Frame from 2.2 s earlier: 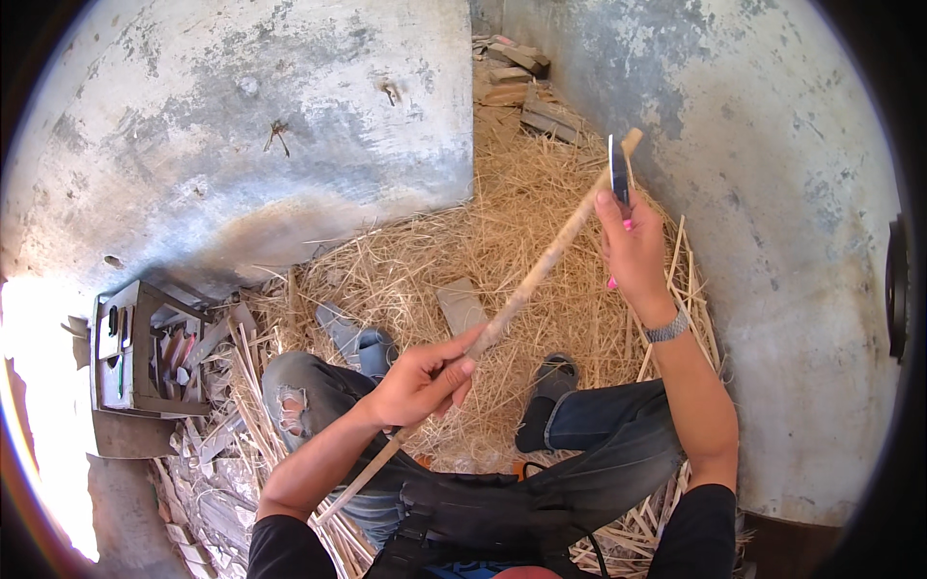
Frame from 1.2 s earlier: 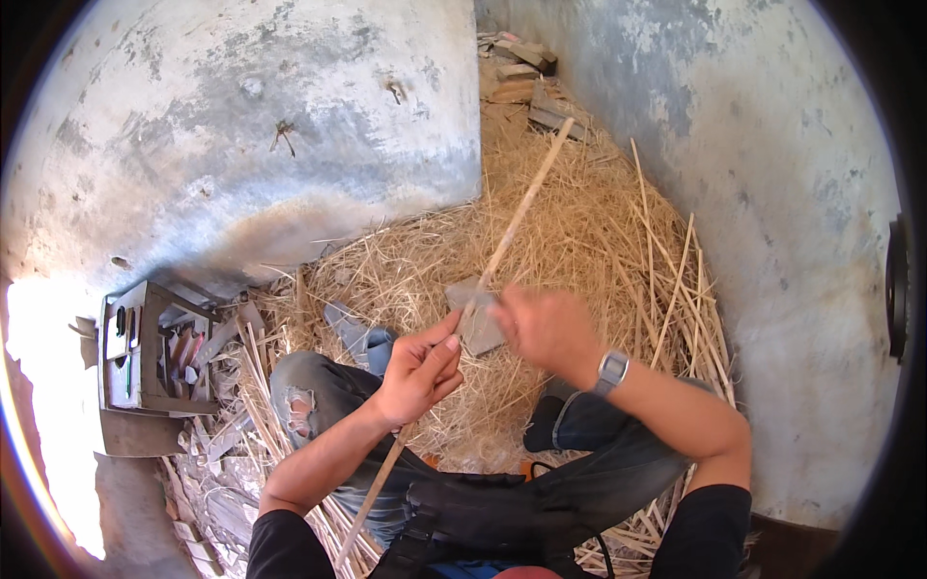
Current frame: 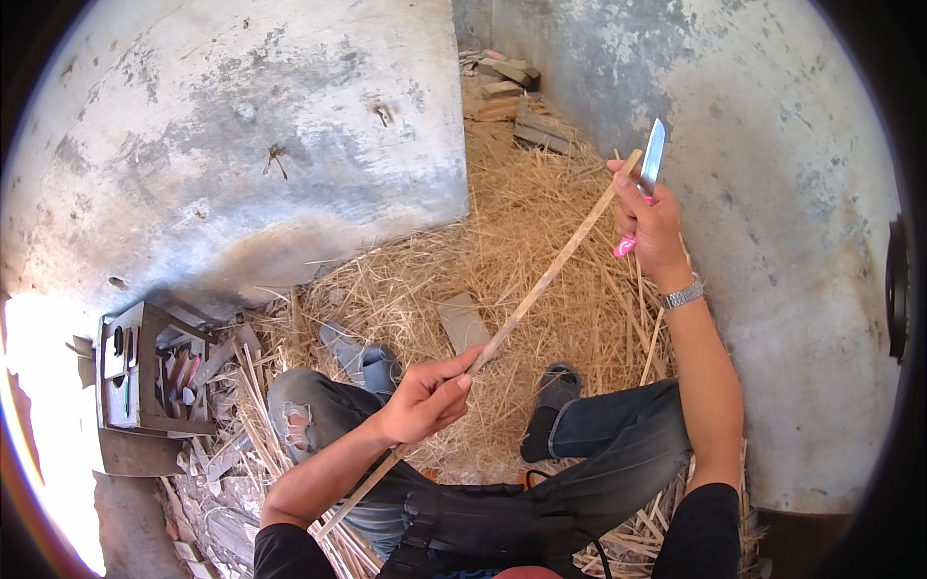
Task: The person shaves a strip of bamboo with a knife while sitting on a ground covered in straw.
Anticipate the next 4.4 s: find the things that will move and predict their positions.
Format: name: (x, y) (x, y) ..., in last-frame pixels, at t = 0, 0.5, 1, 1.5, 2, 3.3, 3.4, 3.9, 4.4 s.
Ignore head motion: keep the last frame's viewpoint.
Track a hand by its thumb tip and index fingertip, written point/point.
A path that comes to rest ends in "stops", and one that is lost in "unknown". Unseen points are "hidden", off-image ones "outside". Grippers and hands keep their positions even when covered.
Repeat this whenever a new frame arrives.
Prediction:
long bamboo strip: (485, 355) (466, 361) (447, 360) (451, 362) (470, 359) (456, 351) stops
knife with pink handle: (646, 191) (577, 234) (526, 253) (601, 186) (598, 213) (538, 235) (501, 287) (510, 269) (492, 291)
left hand: (465, 380)/(488, 347) (469, 366)/(483, 327) (447, 363)/(465, 326) (449, 366)/(472, 333) (469, 378)/(477, 332) (456, 362)/(466, 318) (458, 362)/(470, 318) (452, 355)/(466, 314) (456, 350)/(470, 309)
right hand: (629, 174)/(611, 172) (553, 236)/(544, 236) (520, 265)/(541, 276) (597, 186)/(591, 211) (578, 205)/(558, 220) (526, 260)/(528, 282) (513, 281)/(516, 300) (511, 279)/(512, 296) (493, 299)/(487, 302)

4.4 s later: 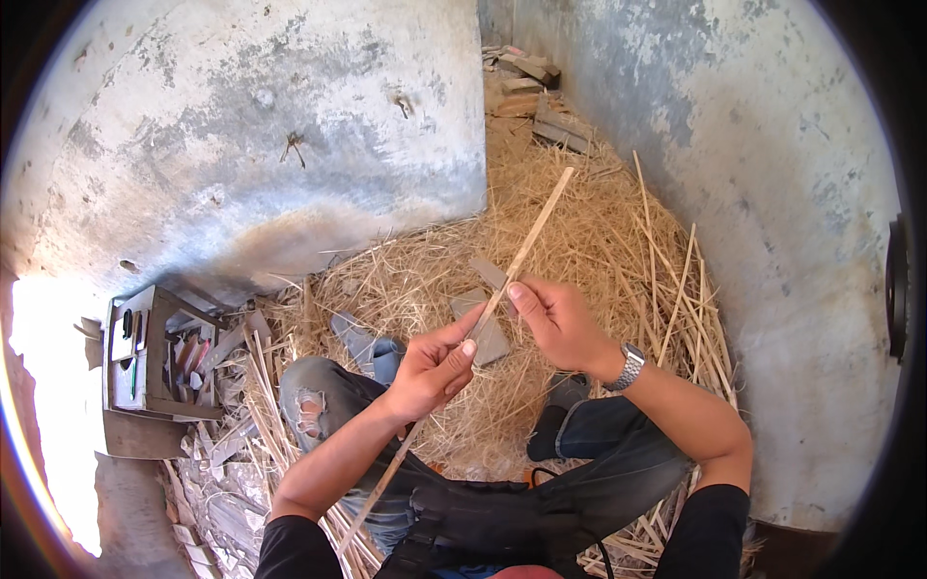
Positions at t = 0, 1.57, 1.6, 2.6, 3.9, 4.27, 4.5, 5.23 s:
long bamboo strip: (465, 345) (466, 299) (466, 298) (465, 283) (495, 318) (488, 317) stops
knife with pink handle: (510, 288) (668, 313) (668, 313) (569, 208) (592, 229) (527, 264) (538, 231) (487, 315)
left hand: (471, 346)/(487, 305) (457, 316)/(466, 297) (457, 315)/(466, 296) (448, 300)/(467, 273) (473, 348)/(493, 317) (469, 341)/(493, 318) (461, 336)/(489, 314) (464, 329)/(491, 316)
right hand: (511, 297)/(504, 299) (669, 388)/(668, 359) (670, 390)/(668, 359) (573, 213)/(563, 234) (557, 229)/(558, 244) (533, 269)/(534, 287) (547, 240)/(550, 270) (498, 307)/(508, 332)

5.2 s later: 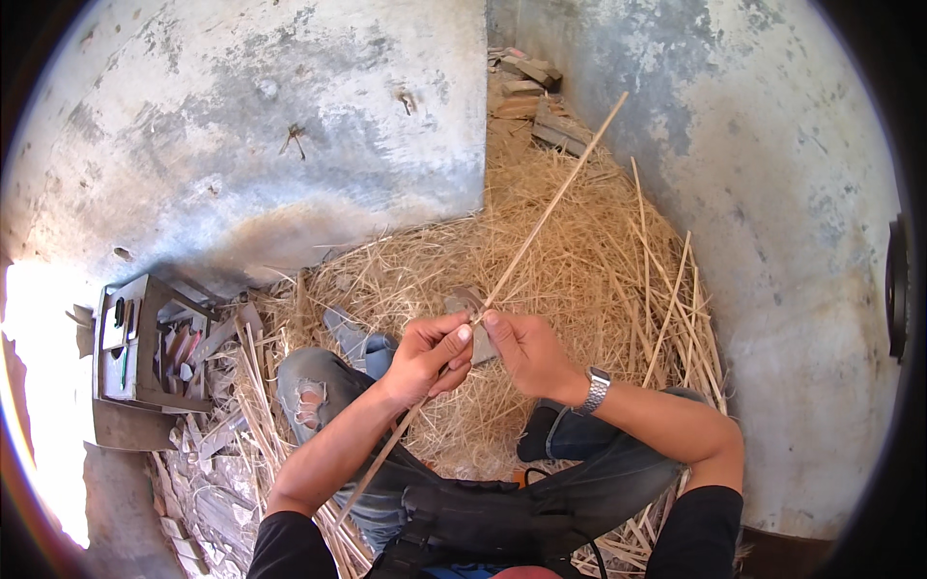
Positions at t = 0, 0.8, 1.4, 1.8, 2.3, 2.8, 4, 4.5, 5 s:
long bamboo strip: (482, 310) (444, 283) (496, 321) (510, 333) (491, 348) (461, 347) (461, 337) (461, 344) (455, 351)
knife with pink handle: (485, 314) (515, 358) (595, 242) (657, 207) (586, 254) (495, 325) (597, 227) (500, 322) (551, 235)
left hand: (462, 327)/(489, 315) (437, 302)/(444, 273) (468, 342)/(496, 325) (478, 362)/(501, 337) (490, 357)/(504, 322) (468, 334)/(486, 304) (451, 340)/(480, 316) (457, 340)/(483, 318) (455, 352)/(478, 329)
right hand: (496, 306)/(504, 332) (494, 376)/(514, 370) (567, 228)/(554, 241) (645, 185)/(623, 199) (562, 250)/(552, 268) (498, 322)/(521, 324) (598, 235)/(605, 257) (516, 303)/(535, 311) (557, 253)/(569, 277)

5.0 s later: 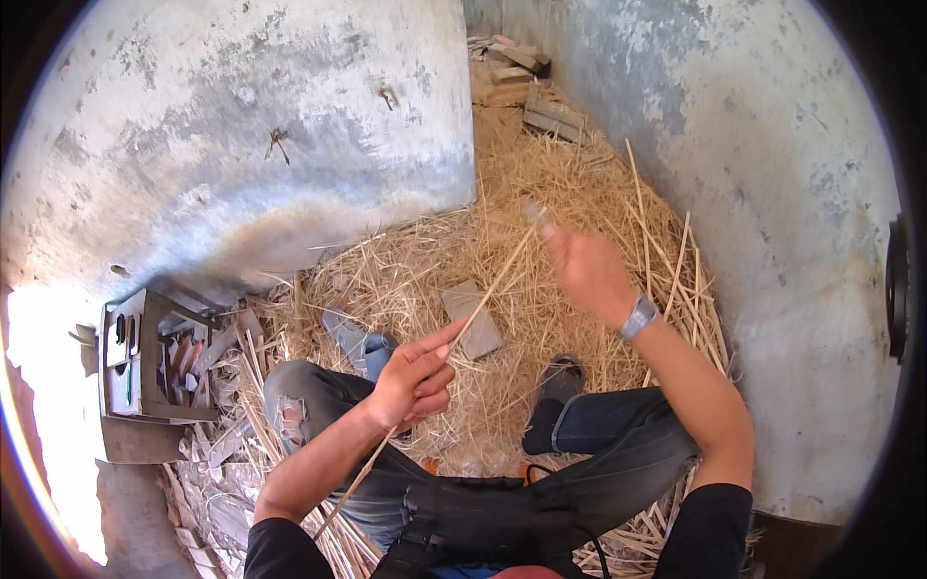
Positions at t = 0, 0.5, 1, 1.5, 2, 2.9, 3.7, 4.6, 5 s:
long bamboo strip: (448, 352) (454, 359) (467, 362) (469, 359) (469, 359) (454, 355) (460, 354) stops
knife with pink handle: (545, 224) (511, 284) (601, 189) (615, 207) (596, 202) (527, 253) (572, 206) (592, 247) (545, 301)
left hand: (447, 353)/(471, 327) (464, 357)/(470, 316) (464, 377)/(478, 332) (466, 371)/(485, 329) (465, 366)/(488, 327) (450, 351)/(480, 324) (453, 354)/(482, 321) (462, 366)/(478, 322) (463, 362)/(475, 315)
right hand: (551, 243)/(566, 267) (520, 274)/(548, 299) (605, 191)/(606, 215) (579, 218)/(565, 212) (600, 208)/(592, 234) (541, 247)/(559, 286) (569, 225)/(563, 266) (552, 256)/(550, 265) (521, 313)/(528, 310)

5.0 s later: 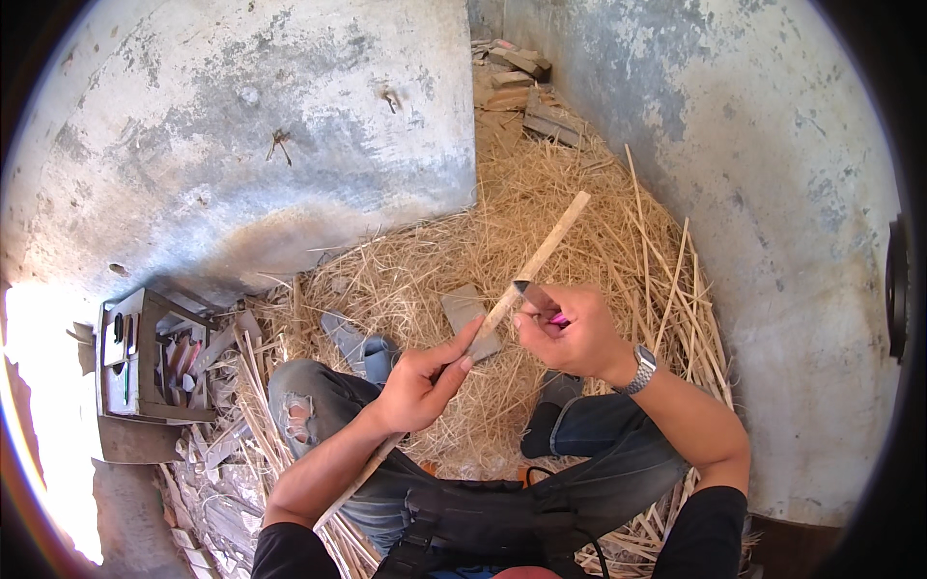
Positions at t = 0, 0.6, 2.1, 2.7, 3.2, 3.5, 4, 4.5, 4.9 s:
long bamboo strip: (463, 358) (462, 358) (473, 368) (463, 359) (456, 358) (454, 355) (456, 352) (470, 353) (508, 335)
knife with pink handle: (545, 304) (569, 275) (602, 213) (595, 206) (579, 219) (556, 242) (536, 264) (559, 261) (610, 234)
left hand: (464, 365)/(475, 319) (462, 364)/(474, 318) (458, 373)/(493, 348) (450, 366)/(485, 333) (445, 357)/(478, 327) (444, 360)/(475, 327) (450, 353)/(481, 325) (466, 359)/(488, 325) (476, 382)/(490, 351)
right hand: (522, 316)/(528, 314) (532, 297)/(538, 301) (603, 221)/(594, 243) (592, 217)/(590, 246) (569, 235)/(573, 272) (554, 257)/(557, 289) (535, 280)/(532, 303) (528, 263)/(537, 278) (574, 229)/(589, 221)

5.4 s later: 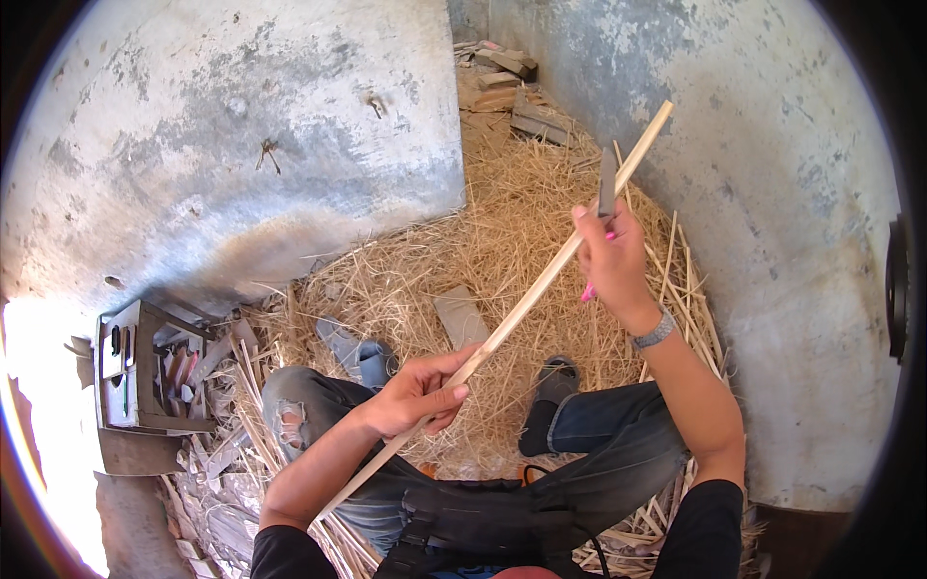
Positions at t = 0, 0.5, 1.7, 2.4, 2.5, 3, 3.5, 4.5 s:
long bamboo strip: (508, 323) (506, 310) (496, 310) (492, 312) (482, 307) (478, 302) (483, 309) (482, 314)
knife with pink handle: (605, 217) (623, 184) (598, 186) (569, 202) (483, 314) (489, 292) (500, 314) (570, 241)
left hand: (469, 388)/(486, 345) (462, 390)/(474, 341) (460, 380)/(471, 332) (458, 377)/(468, 334) (456, 369)/(463, 326) (458, 363)/(464, 321) (468, 362)/(470, 325) (464, 372)/(464, 328)
right hand: (576, 213)/(582, 220) (629, 188)/(629, 228) (595, 198)/(598, 241) (572, 211)/(578, 250) (506, 298)/(519, 321) (491, 307)/(488, 317) (484, 328)/(495, 330) (538, 233)/(541, 255)

